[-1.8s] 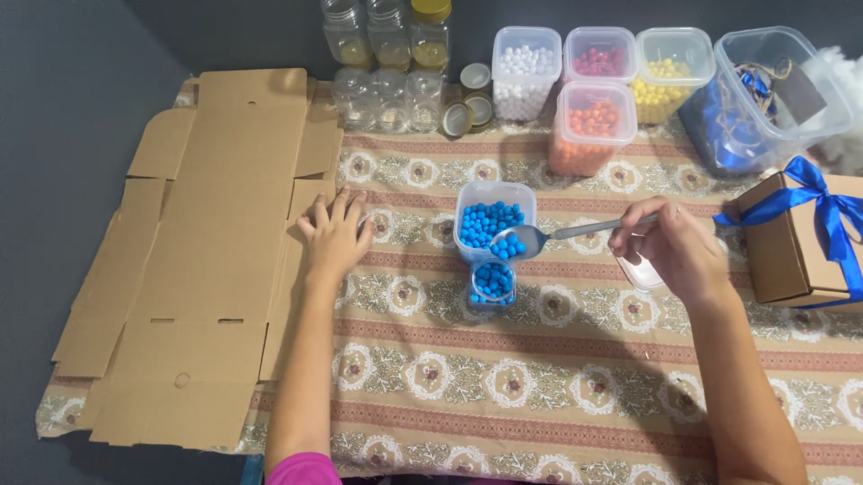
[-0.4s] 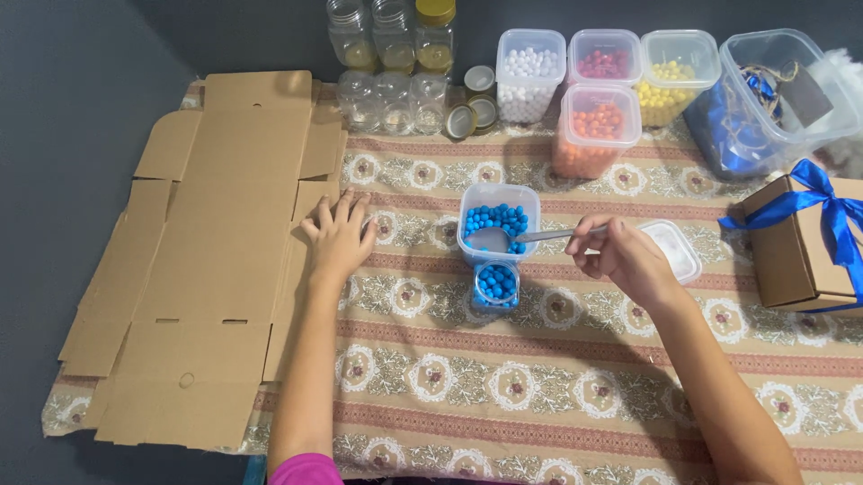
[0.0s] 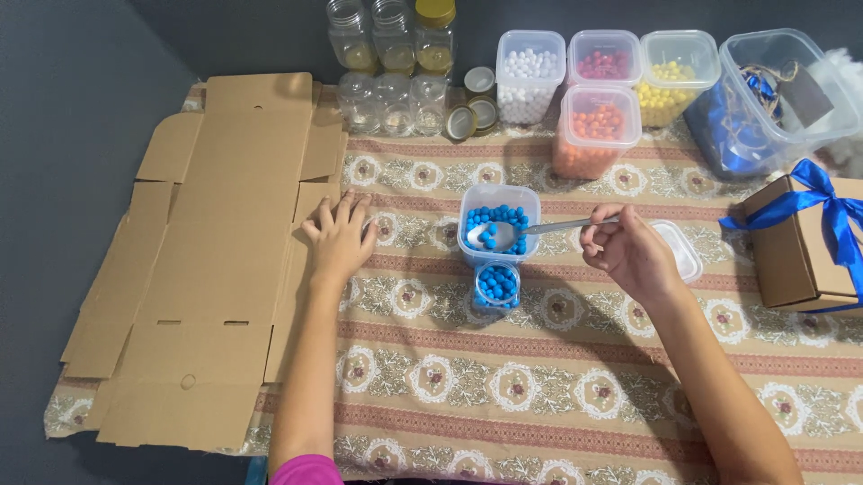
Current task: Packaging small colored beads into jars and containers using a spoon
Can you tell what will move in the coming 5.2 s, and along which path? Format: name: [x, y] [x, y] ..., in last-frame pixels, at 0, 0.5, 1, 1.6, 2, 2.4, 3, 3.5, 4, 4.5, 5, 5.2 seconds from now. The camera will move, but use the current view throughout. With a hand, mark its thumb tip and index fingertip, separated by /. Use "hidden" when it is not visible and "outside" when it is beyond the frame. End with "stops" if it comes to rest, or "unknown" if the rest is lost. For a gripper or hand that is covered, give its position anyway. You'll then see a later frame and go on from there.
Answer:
metal spoon: [542, 229] [557, 242] [529, 238] [538, 236] [539, 241] [537, 231] [562, 226] [557, 239] [528, 249] [538, 231] [571, 231] [574, 247]
right hand: [630, 212]/[594, 219] [665, 220]/[621, 233] [593, 250]/[555, 252] [622, 227]/[582, 235] [620, 229]/[582, 240] [625, 213]/[591, 220] [664, 206]/[627, 217] [662, 233]/[621, 237] [602, 252]/[563, 261] [627, 219]/[591, 223] [677, 210]/[639, 223] [679, 225]/[635, 243]

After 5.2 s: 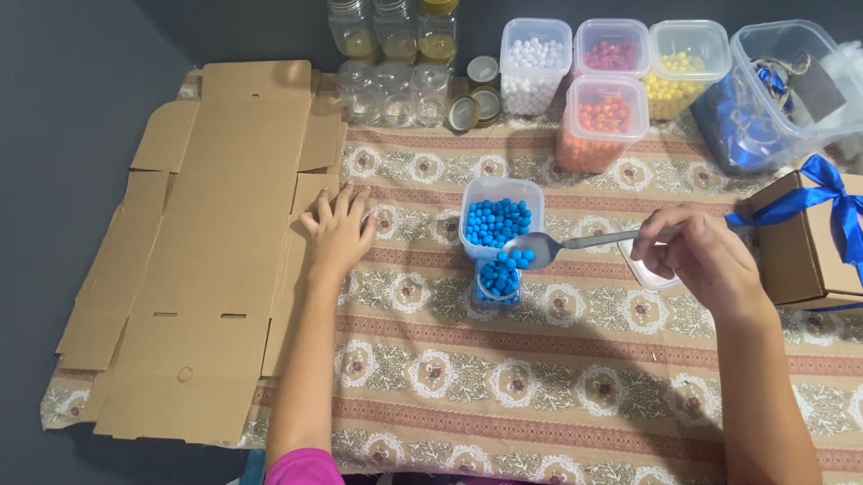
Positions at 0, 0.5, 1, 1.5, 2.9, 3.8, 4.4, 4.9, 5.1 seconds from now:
metal spoon: [580, 242] [549, 223] [538, 238] [535, 241] [543, 219] [541, 227] [558, 222] stops
right hand: [690, 221]/[643, 239] [636, 251]/[593, 239] [615, 241]/[575, 245] [614, 235]/[575, 243] [620, 235]/[575, 224] [635, 215]/[596, 218] [662, 204]/[627, 211] [678, 216]/[636, 214] [676, 222]/[633, 218]

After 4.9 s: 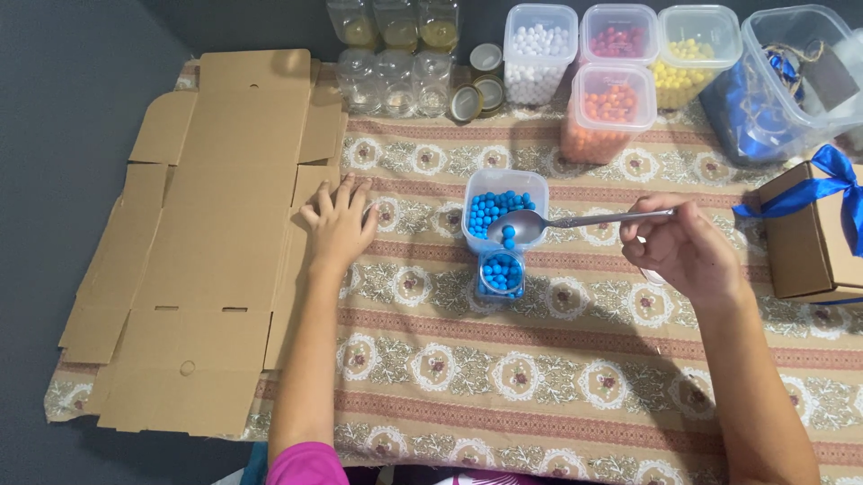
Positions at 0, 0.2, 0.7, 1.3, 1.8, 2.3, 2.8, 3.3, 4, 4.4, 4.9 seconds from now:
metal spoon: [566, 222] [563, 221] [536, 237] [548, 215] [571, 229] [544, 221] [541, 225] [550, 217] [628, 200] [580, 291] [580, 291]
left hand: [374, 210]/[367, 187] [374, 209]/[367, 187] [374, 208]/[369, 187] [375, 207]/[369, 186] [375, 210]/[368, 187] [375, 210]/[367, 188] [374, 209]/[368, 187] [375, 210]/[368, 186] [375, 209]/[367, 187] [380, 211]/[372, 193] [479, 336]/[488, 281]
right hand: [687, 208]/[644, 206] [685, 214]/[640, 210] [620, 235]/[570, 234] [652, 203]/[611, 204] [688, 210]/[645, 215] [613, 239]/[575, 233] [640, 218]/[596, 219] [654, 203]/[622, 206] [723, 231]/[681, 226] [604, 381]/[597, 331] [727, 410]/[744, 358]

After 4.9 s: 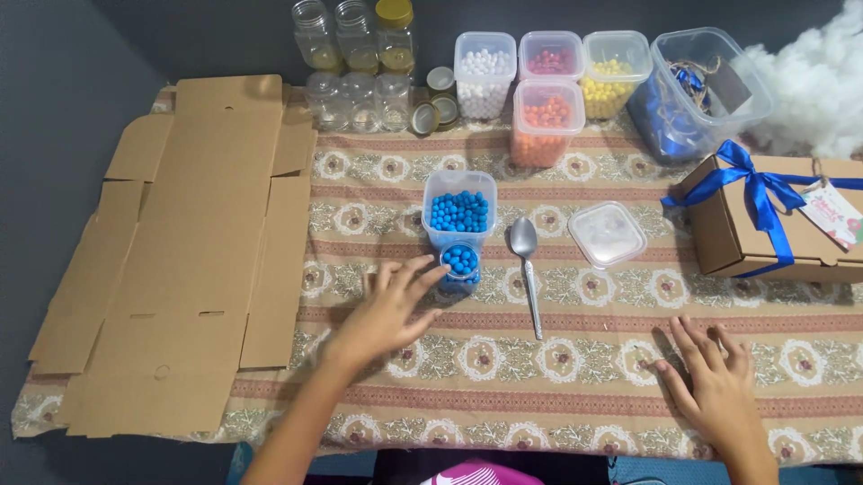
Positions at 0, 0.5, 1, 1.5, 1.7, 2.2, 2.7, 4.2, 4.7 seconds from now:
gold jar lid: [425, 119] [425, 119] [425, 119] [425, 119] [425, 119] [430, 118] [485, 127] [545, 287] [545, 287]
translucent plastic inner seal: hidden hidden hidden hidden hidden hidden hidden [578, 235] [494, 256]
left hand: [437, 314]/[444, 264] [458, 302]/[467, 284] [447, 301]/[460, 280] [293, 255]/[281, 221] [270, 284]/[259, 250] [273, 284]/[266, 256] [269, 281]/[263, 255] stops
right hand: [662, 372]/[673, 324] [663, 370]/[669, 331] [665, 370]/[669, 331] [672, 365]/[676, 321] [635, 318]/[636, 272] [447, 131]/[438, 115] [500, 145]/[500, 131] [622, 229]/[579, 255] [541, 271]/[536, 248]

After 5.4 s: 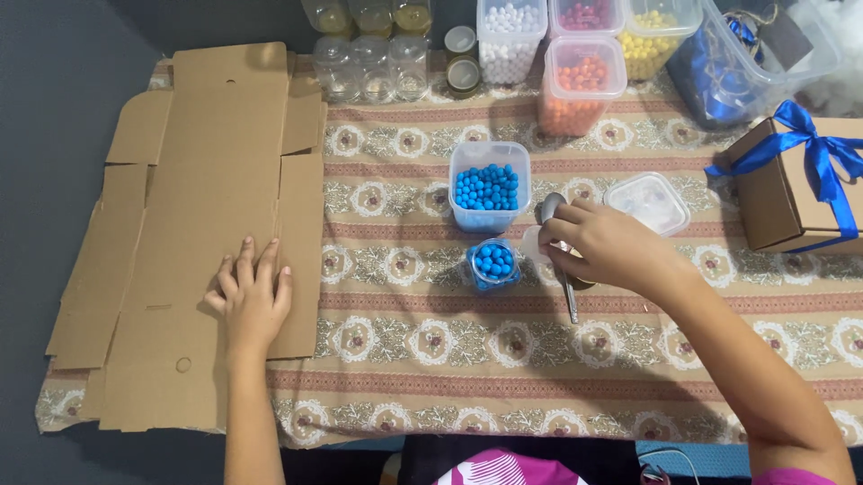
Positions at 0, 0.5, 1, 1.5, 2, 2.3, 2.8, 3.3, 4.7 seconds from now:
translucent plastic inner seal: [535, 244] [493, 265] [494, 263] [486, 265] [484, 266] [484, 266] [480, 262] [495, 256] [495, 256]
gold jar lid with white liner: [462, 74] [462, 74] [462, 74] [462, 74] [462, 74] [462, 74] [462, 74] [461, 77] [485, 118]
right hand: [549, 255]/[554, 242] [502, 265]/[497, 252] [518, 272]/[483, 259] [516, 255]/[495, 262] [511, 253]/[473, 257] [503, 256]/[481, 262] [507, 253]/[468, 255] [485, 92]/[463, 80] [464, 94]/[470, 90]

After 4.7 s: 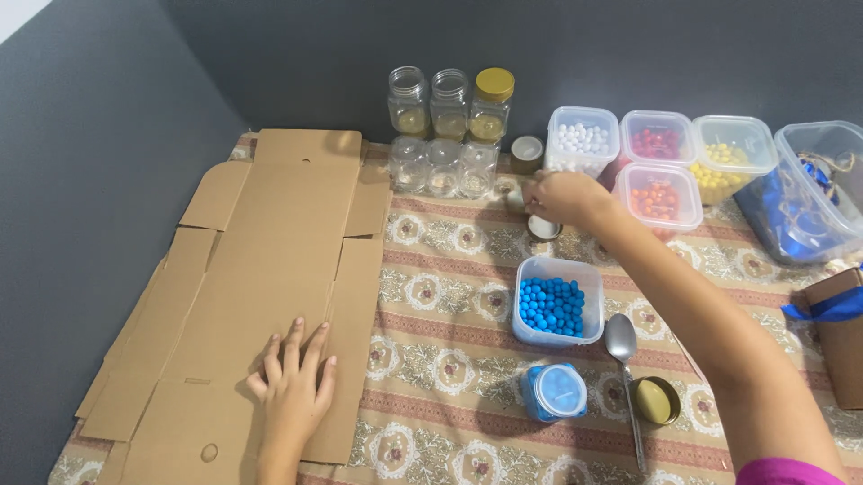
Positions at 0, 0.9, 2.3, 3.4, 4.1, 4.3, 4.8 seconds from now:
small jar of blue beads: [554, 392] [554, 392] [554, 392] [554, 392] [538, 387] stops
gold jar lid: [518, 199] [510, 183] [512, 216] [608, 407] [587, 400] [588, 401] [574, 385]
left hand: [333, 364]/[324, 329] [332, 362]/[324, 326] [334, 360]/[325, 327] [522, 450]/[528, 349] [537, 428]/[535, 358] stops
right hand: [528, 202]/[533, 197] [514, 188]/[514, 189] [516, 239]/[519, 225] [602, 435]/[566, 366] [582, 434]/[576, 381] [580, 434]/[578, 391] [663, 447]/[639, 372]

